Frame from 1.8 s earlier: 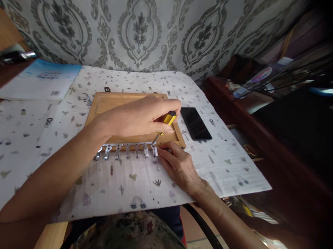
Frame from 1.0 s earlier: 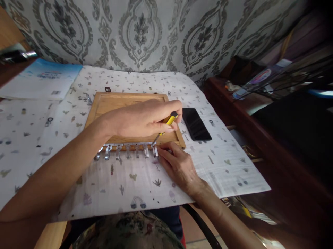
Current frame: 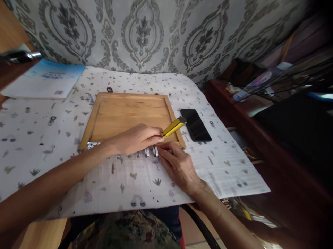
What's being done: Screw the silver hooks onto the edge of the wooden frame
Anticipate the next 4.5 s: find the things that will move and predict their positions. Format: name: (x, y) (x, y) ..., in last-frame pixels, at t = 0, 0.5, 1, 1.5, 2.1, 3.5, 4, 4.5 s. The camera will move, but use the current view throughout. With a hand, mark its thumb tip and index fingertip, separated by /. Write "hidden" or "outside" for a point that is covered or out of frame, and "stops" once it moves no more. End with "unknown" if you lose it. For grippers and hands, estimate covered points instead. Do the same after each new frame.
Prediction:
yellow and black screwdriver: (170, 130) (164, 124) (163, 124) (165, 126) (166, 125) (163, 124) (167, 127) (178, 133)
left hand: (165, 139)/(153, 145) (161, 136)/(155, 144) (160, 137)/(155, 145) (159, 138)/(157, 144) (160, 139)/(158, 144) (143, 148)/(149, 148) (143, 147)/(149, 147) (143, 146)/(146, 148)
right hand: (160, 153)/(154, 152) (161, 153)/(153, 152) (161, 153)/(153, 152) (160, 155)/(153, 151) (167, 126)/(170, 104) (159, 123)/(160, 113) (157, 135)/(153, 142) (155, 132)/(154, 145)

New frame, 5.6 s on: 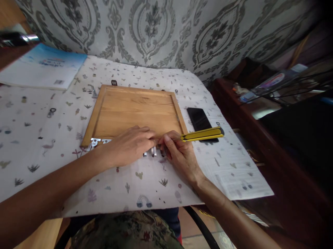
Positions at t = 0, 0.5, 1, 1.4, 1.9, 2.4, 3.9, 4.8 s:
yellow and black screwdriver: (191, 137) (190, 132) (190, 131) (189, 134) (189, 131) (189, 129) (193, 132) (190, 134)
left hand: (149, 144)/(153, 148) (140, 138)/(155, 144) (147, 143)/(152, 151) (146, 142)/(152, 150) (146, 145)/(151, 148) (144, 139)/(153, 145) (148, 145)/(153, 146) (141, 137)/(153, 143)
right hand: (163, 135)/(160, 146) (162, 132)/(161, 146) (162, 132)/(161, 146) (162, 134)/(160, 146) (162, 132)/(160, 145) (161, 131)/(160, 144) (164, 136)/(165, 151) (163, 137)/(166, 152)

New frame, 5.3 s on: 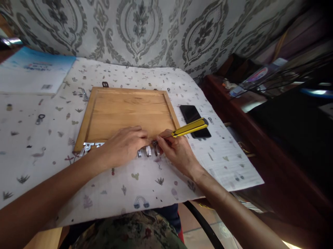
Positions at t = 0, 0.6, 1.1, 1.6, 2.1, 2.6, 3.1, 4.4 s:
yellow and black screwdriver: (182, 131) (174, 122) (175, 118) (178, 125) (178, 125) (177, 124) (172, 124) (167, 124)
right hand: (157, 136)/(161, 152) (154, 131)/(155, 124) (177, 113)/(171, 109) (179, 121)/(171, 119) (178, 122)/(173, 126) (176, 122)/(173, 125) (175, 117)/(165, 110) (168, 121)/(164, 116)

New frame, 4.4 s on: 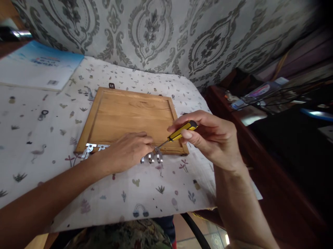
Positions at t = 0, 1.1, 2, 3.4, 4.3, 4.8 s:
yellow and black screwdriver: (177, 134) (172, 139) (168, 139) (175, 139) (186, 129) (185, 132)
right hand: (179, 132)/(173, 126) (199, 97)/(191, 133) (183, 109)/(181, 134) (192, 107)/(191, 133) (206, 111)/(184, 127) (212, 114)/(183, 129)

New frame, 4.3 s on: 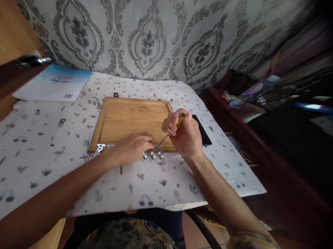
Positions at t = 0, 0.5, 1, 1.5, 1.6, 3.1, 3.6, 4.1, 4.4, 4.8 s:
yellow and black screwdriver: (176, 125) (176, 128) (176, 133) (175, 136) (174, 137) (170, 131) (170, 133) (165, 136) (168, 134) (168, 133)
right hand: (188, 110)/(176, 124) (193, 112)/(176, 126) (189, 116)/(176, 124) (193, 115)/(184, 134) (194, 115)/(182, 134) (166, 111)/(165, 136) (182, 95)/(182, 129) (172, 107)/(179, 133) (177, 98)/(183, 126) (175, 96)/(180, 125)

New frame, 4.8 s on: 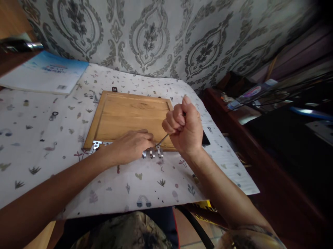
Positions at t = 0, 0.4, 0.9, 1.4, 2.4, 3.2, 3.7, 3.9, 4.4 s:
right hand: (183, 90)/(184, 122) (190, 90)/(186, 124) (181, 104)/(177, 125) (178, 98)/(185, 129) (170, 104)/(181, 125) (168, 121)/(151, 117) (166, 109)/(163, 110) (183, 101)/(178, 106) (181, 116)/(183, 135)

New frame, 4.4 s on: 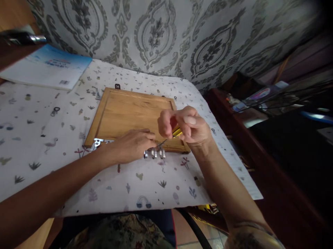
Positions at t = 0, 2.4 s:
right hand: (189, 117)/(189, 137) (175, 108)/(189, 127)

